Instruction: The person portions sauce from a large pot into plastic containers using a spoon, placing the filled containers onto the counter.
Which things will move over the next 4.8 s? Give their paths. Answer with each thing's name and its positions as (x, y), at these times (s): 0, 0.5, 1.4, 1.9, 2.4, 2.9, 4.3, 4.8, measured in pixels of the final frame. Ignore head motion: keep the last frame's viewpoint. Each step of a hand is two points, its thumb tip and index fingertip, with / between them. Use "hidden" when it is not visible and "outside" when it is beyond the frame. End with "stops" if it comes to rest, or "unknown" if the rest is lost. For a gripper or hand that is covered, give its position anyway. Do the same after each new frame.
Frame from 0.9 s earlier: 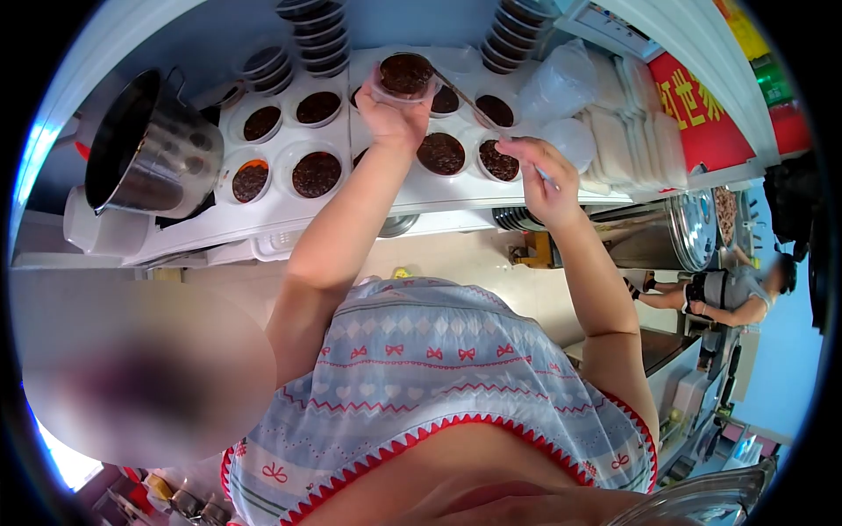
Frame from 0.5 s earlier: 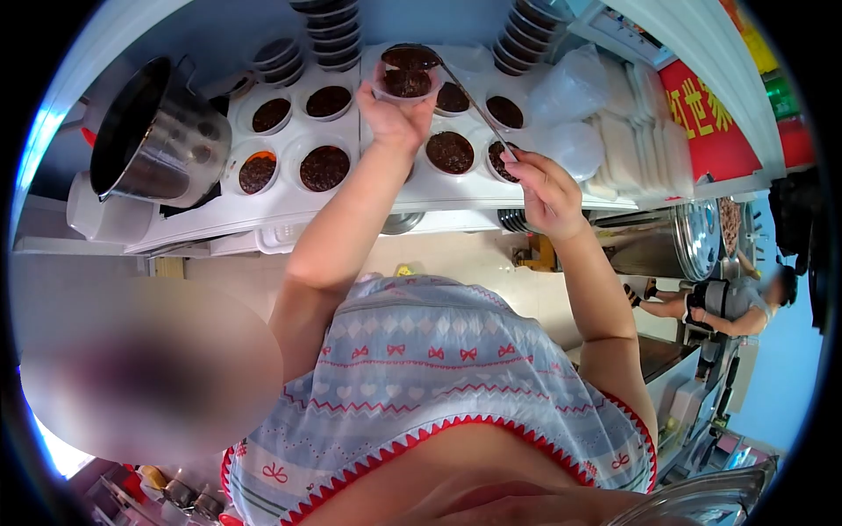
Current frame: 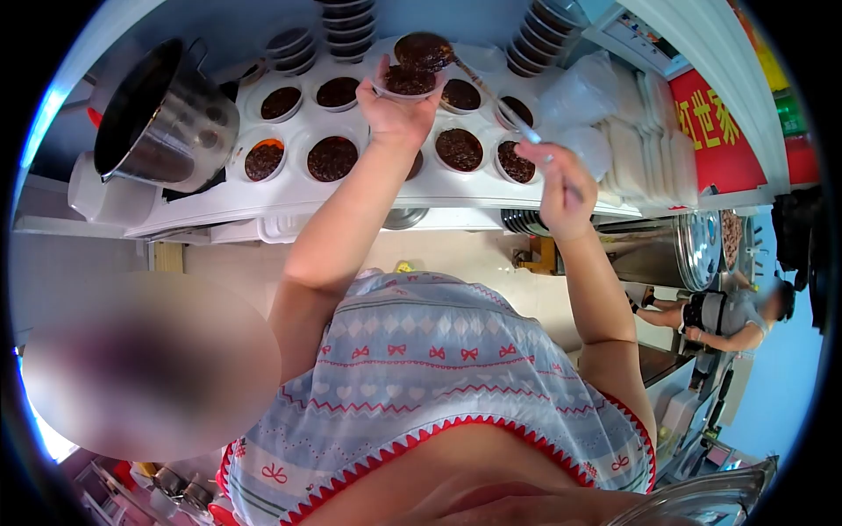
clear round plastic container: (408, 79) (330, 107) (145, 229) (146, 225) (154, 213) (165, 197) (199, 138) (213, 122)
long-handled metal ladle: (484, 88) (406, 84) (119, 147) (97, 160) (133, 121) (156, 94) (192, 69) (252, 111)
left hand: (366, 77)/(394, 50) (287, 118)/(315, 82) (130, 235)/(138, 214) (129, 231)/(142, 210) (137, 216)/(149, 197) (148, 201)/(161, 180) (174, 148)/(192, 122) (185, 129)/(212, 97)
right hand: (534, 167)/(527, 154) (528, 97)/(498, 90) (83, 186)/(76, 183) (57, 190)/(63, 187) (102, 105)/(109, 112) (140, 70)/(143, 75) (198, 28)/(196, 38) (271, 121)/(265, 128)

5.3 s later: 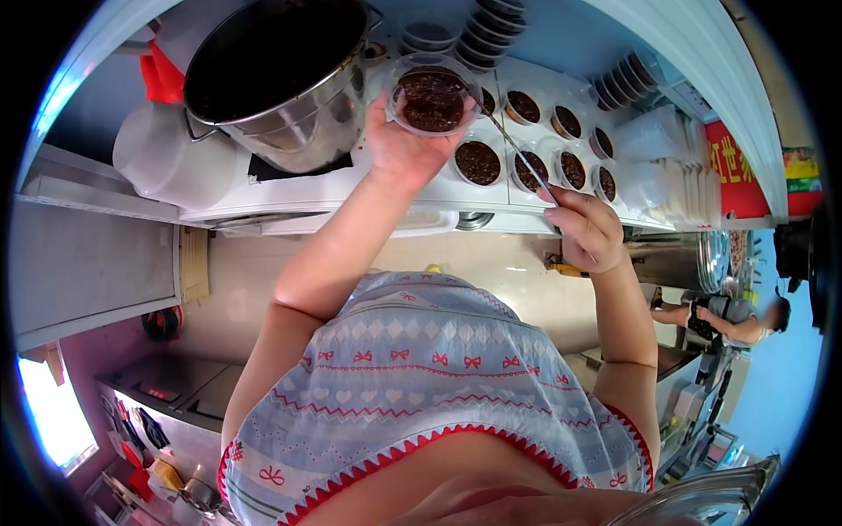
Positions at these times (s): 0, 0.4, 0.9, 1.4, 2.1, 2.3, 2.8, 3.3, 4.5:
clear round plastic container: (433, 97) (430, 102) (428, 104) (402, 113) (368, 191) (401, 204) (532, 243) (590, 236) (561, 68)
long-handled metal ladle: (505, 135) (504, 129) (502, 127) (483, 85) (353, 67) (339, 77) hidden hidden hidden
left hand: (386, 90)/(428, 75) (385, 94)/(424, 78) (381, 99)/(427, 78) (357, 109)/(401, 85) (327, 177)/(379, 159) (366, 181)/(418, 178) (511, 208)/(545, 221) (561, 222)/(581, 221) (555, 59)/(548, 58)
right hand: (559, 214)/(547, 210) (559, 216)/(547, 211) (557, 210)/(546, 207) (605, 138)/(580, 127) (368, 108)/(418, 38) (451, 237)/(526, 153) (516, 279)/(557, 227) (579, 264)/(603, 217) (646, 180)/(643, 161)

